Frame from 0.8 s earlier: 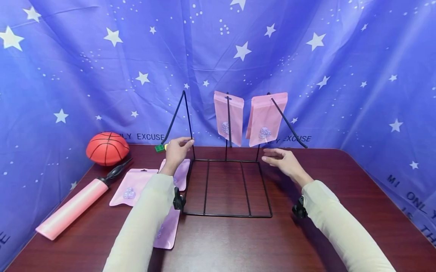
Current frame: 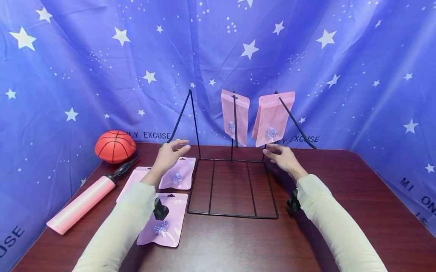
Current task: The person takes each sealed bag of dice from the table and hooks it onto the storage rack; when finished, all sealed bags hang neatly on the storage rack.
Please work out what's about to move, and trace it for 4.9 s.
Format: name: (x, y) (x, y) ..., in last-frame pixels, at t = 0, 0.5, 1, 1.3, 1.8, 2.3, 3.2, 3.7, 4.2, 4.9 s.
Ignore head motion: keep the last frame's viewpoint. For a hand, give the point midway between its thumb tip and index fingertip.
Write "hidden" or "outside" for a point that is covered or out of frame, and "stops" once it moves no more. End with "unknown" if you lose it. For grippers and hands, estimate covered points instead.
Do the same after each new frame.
pink sealed bag of dice: (135, 181) (135, 181) (135, 181) (135, 181) (135, 181) (139, 185) (142, 183) (137, 178) (132, 165) (185, 170)
left hand: (191, 145) (165, 155) (138, 169) (126, 177) (125, 184) (131, 183) (140, 182) (132, 174) (127, 161) (180, 174)

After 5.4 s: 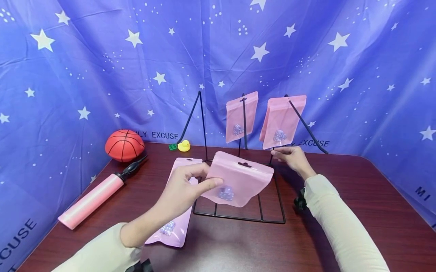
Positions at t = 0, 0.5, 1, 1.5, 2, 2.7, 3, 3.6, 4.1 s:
pink sealed bag of dice: (235, 180) (244, 169) (241, 154) (241, 143) (240, 136) (241, 128) (241, 127) (241, 119) (242, 119)
left hand: (224, 183) (231, 173) (231, 158) (232, 146) (232, 137) (233, 128) (233, 125) (233, 121) (233, 118)

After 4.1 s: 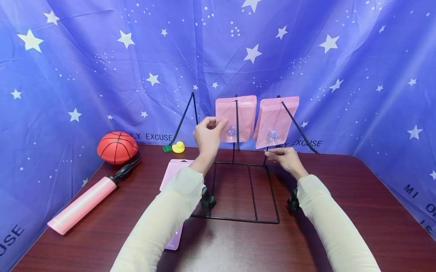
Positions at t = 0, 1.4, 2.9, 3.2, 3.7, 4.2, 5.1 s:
pink sealed bag of dice: (174, 240) (174, 240) (161, 222) (162, 222) (160, 222) (156, 218) (157, 207)
left hand: (227, 119) (201, 139) (162, 205) (162, 208) (160, 212) (157, 204) (155, 194)

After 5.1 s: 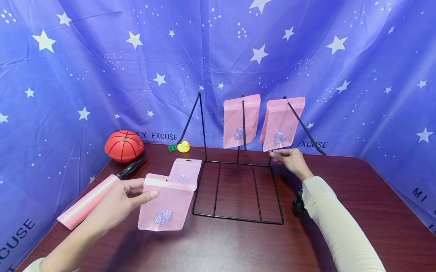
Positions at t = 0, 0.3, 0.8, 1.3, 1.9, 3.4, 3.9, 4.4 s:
pink sealed bag of dice: (166, 203) (168, 189) (176, 171) (180, 166) (185, 151) (194, 125) (195, 121) (196, 119)
left hand: (162, 192) (159, 178) (167, 162) (172, 157) (175, 147) (188, 115) (188, 110) (189, 108)

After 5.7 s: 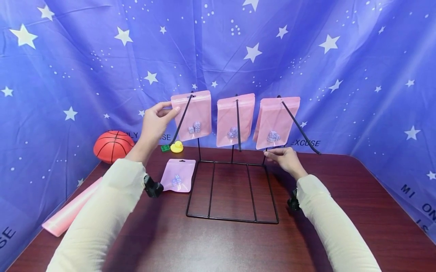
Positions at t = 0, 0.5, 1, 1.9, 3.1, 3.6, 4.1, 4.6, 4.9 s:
pink sealed bag of dice: (178, 175) (178, 175) (178, 175) (178, 176) (176, 173) (172, 177) (173, 183) (179, 180) hidden
left hand: (180, 105) (170, 126) (169, 153) (175, 167) (171, 163) (171, 166) (169, 176) (169, 173) (165, 166)

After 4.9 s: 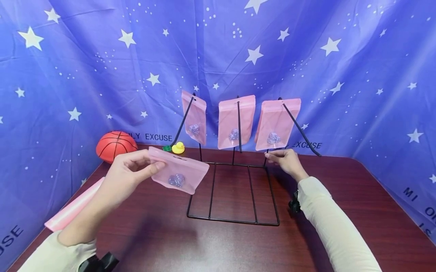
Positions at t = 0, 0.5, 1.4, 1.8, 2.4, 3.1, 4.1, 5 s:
pink sealed bag of dice: (178, 172) (177, 167) (177, 166) (179, 159) (183, 148) (185, 137) (189, 129) (191, 122)
left hand: (167, 166) (166, 158) (167, 159) (169, 154) (171, 144) (176, 130) (179, 122) (181, 116)

